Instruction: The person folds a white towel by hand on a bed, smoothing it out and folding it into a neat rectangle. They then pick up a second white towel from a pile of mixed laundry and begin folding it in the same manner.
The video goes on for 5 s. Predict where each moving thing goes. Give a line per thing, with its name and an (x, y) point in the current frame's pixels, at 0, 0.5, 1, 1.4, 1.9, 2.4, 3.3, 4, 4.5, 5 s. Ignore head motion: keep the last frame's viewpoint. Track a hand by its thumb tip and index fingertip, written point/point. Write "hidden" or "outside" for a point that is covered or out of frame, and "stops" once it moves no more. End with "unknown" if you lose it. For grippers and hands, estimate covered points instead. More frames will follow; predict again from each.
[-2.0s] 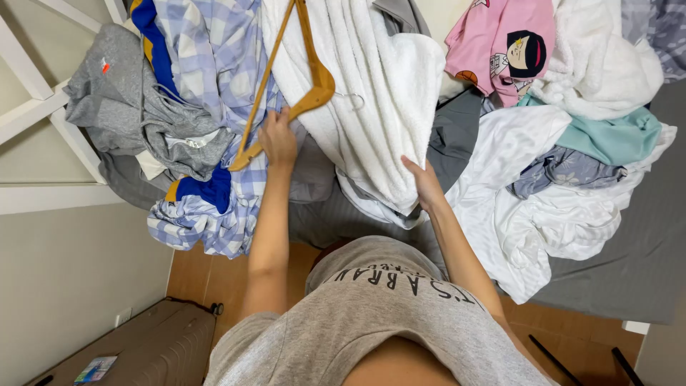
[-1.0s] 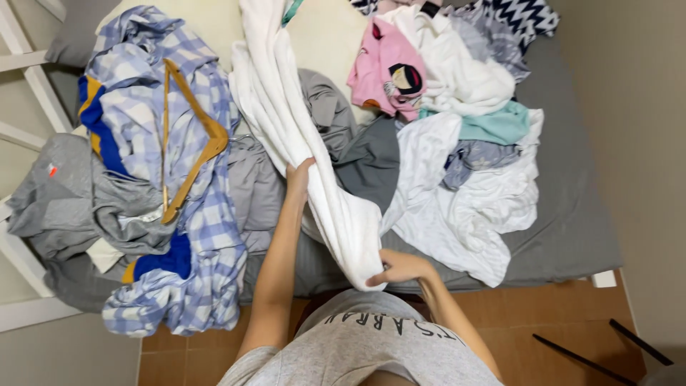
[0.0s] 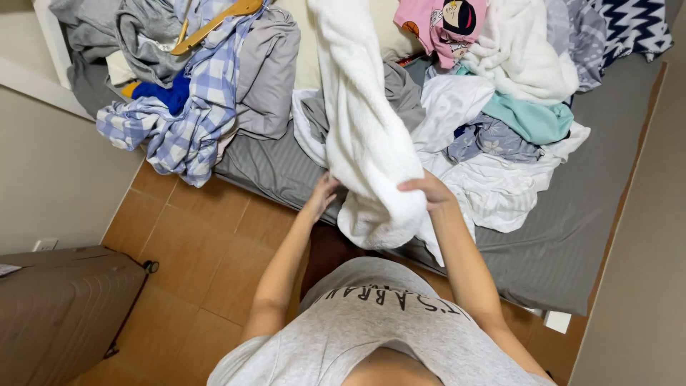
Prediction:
white terry towel: (367, 139) (376, 174) (390, 101) (395, 77) (360, 149) (372, 158) (375, 174) (393, 168) (378, 180) (412, 169)
left hand: (338, 179)/(335, 169) (357, 141)/(373, 147) (395, 86)/(398, 70) (396, 120)/(395, 86) (374, 206)/(369, 175) (371, 150)/(369, 143) (394, 150)/(397, 136) (391, 174)/(393, 164) (399, 147)/(398, 136) (362, 174)/(361, 165)
right hand: (401, 188)/(386, 163) (408, 182)/(410, 169) (393, 135)/(402, 118) (439, 122)/(442, 102) (401, 152)/(401, 154) (421, 149)/(423, 151) (406, 144)/(443, 102) (449, 132)/(446, 127) (402, 165)/(405, 156) (502, 128)/(512, 125)

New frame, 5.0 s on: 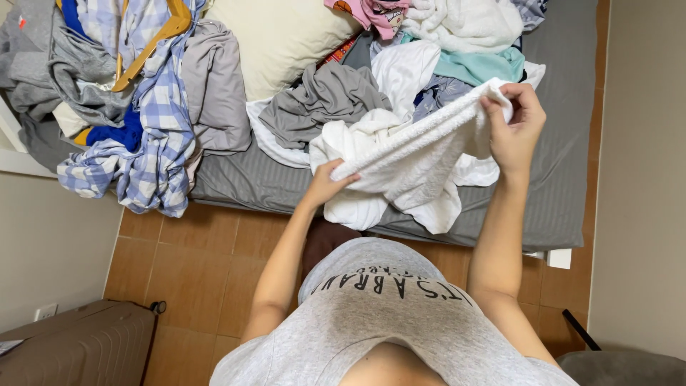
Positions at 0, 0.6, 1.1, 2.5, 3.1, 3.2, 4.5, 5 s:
white terry towel: (407, 161) (387, 174) (411, 141) (390, 152) (396, 149) (404, 143) (409, 119) (385, 153)
left hand: (358, 177)/(355, 168) (395, 156)/(397, 130) (368, 167)/(361, 152) (363, 126)/(370, 111) (361, 145)/(361, 137) (359, 147)/(356, 140) (353, 89)/(355, 83) (377, 101)/(384, 103)
right hand: (488, 99)/(497, 94) (414, 149)/(417, 143) (466, 112)/(474, 112) (417, 152)/(429, 152) (450, 108)/(452, 104) (467, 98)/(472, 97) (489, 59)/(507, 61) (411, 111)/(414, 108)

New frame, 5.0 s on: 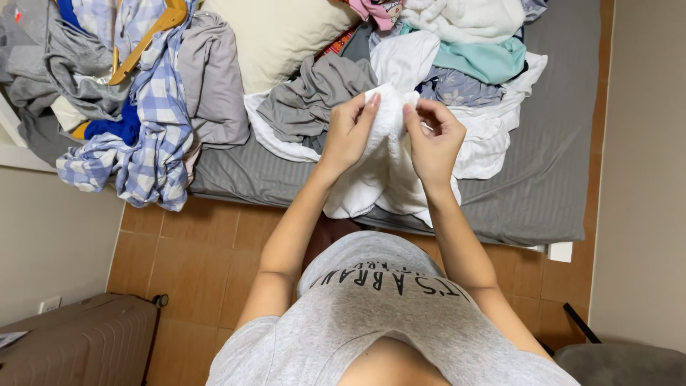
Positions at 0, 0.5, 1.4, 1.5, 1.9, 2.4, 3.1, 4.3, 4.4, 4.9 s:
white terry towel: (384, 150) (377, 168) (383, 153) (380, 142) (363, 117) (381, 176) (369, 148) (363, 159) (364, 158) (370, 146)
left hand: (376, 98)/(382, 100) (385, 115)/(387, 113) (361, 119)/(370, 111) (339, 104)/(346, 94) (224, 58)/(228, 41) (403, 145)/(384, 89) (342, 107)/(333, 94) (366, 134)/(370, 122) (361, 133)/(365, 120) (393, 155)/(395, 120)
right hand: (410, 107)/(413, 104) (397, 131)/(385, 118) (407, 147)/(407, 130) (411, 134)/(420, 122) (457, 101)/(469, 87) (392, 133)/(398, 122) (424, 147)/(426, 139) (400, 151)/(392, 137) (405, 149)/(399, 144) (417, 127)/(408, 125)

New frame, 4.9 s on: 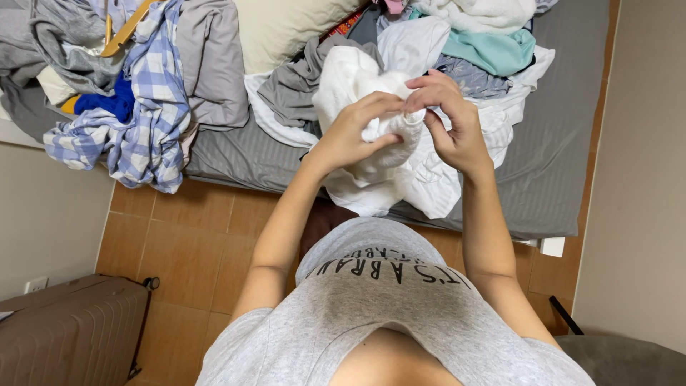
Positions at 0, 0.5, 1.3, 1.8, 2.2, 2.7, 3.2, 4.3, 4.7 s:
white terry towel: (375, 129) (389, 143) (406, 159) (404, 158) (418, 152) (420, 150) (405, 150) (405, 131) (419, 110)
left hand: (398, 139)/(403, 102) (403, 173)/(411, 132) (419, 152)/(422, 130) (414, 119)/(422, 111) (410, 126)/(425, 118) (416, 134)/(417, 124) (400, 126)/(405, 116) (358, 56)/(353, 47) (409, 77)/(406, 65)
right hand: (426, 110)/(417, 107) (437, 122)/(431, 119) (451, 113)/(456, 116) (432, 119)/(445, 119) (466, 95)/(473, 100) (496, 61)/(499, 74) (455, 120)/(470, 106) (504, 73)/(501, 73) (504, 72)/(484, 76)

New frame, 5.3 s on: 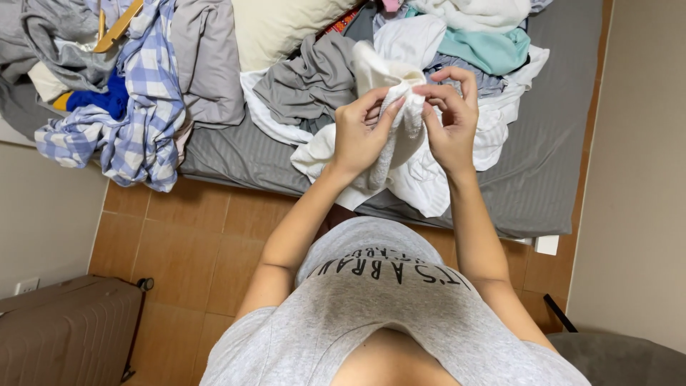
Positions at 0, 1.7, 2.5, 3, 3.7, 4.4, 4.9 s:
white terry towel: (394, 129) (410, 35) (359, 98) (399, 90) (389, 113) (395, 122) (401, 133)
right hand: (423, 107)/(417, 91) (564, 25)/(590, 1) (445, 130)/(438, 123) (532, 76)/(530, 83) (484, 112)/(485, 102) (399, 139)/(412, 83) (407, 137)/(409, 97)

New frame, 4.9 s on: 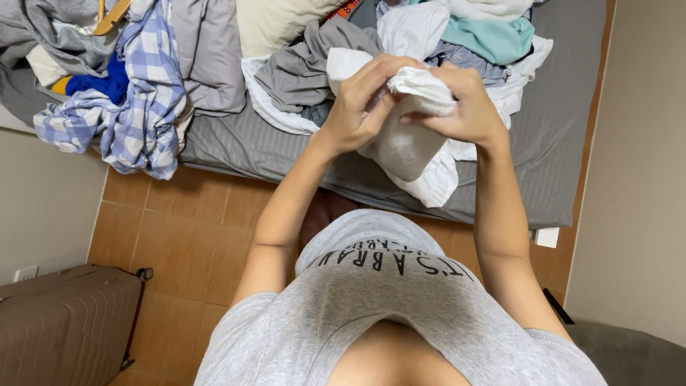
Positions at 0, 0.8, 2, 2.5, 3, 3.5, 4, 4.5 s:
white terry towel: (405, 118) (486, 101) (504, 103) (460, 110) (409, 111) (357, 127) (362, 139) (438, 97)
left hand: (400, 93)/(415, 69) (391, 144)/(389, 133) (441, 134)/(428, 102) (383, 114)/(404, 90) (344, 90)/(357, 76) (318, 123)/(323, 111) (302, 143)/(304, 126) (321, 53)/(323, 24)
right hand: (410, 124)/(413, 82) (603, 63)/(600, 55) (597, 54)/(595, 65) (522, 59)/(520, 45) (414, 66)/(412, 44) (335, 136)/(333, 101) (431, 153)/(429, 138) (588, 100)/(618, 84)

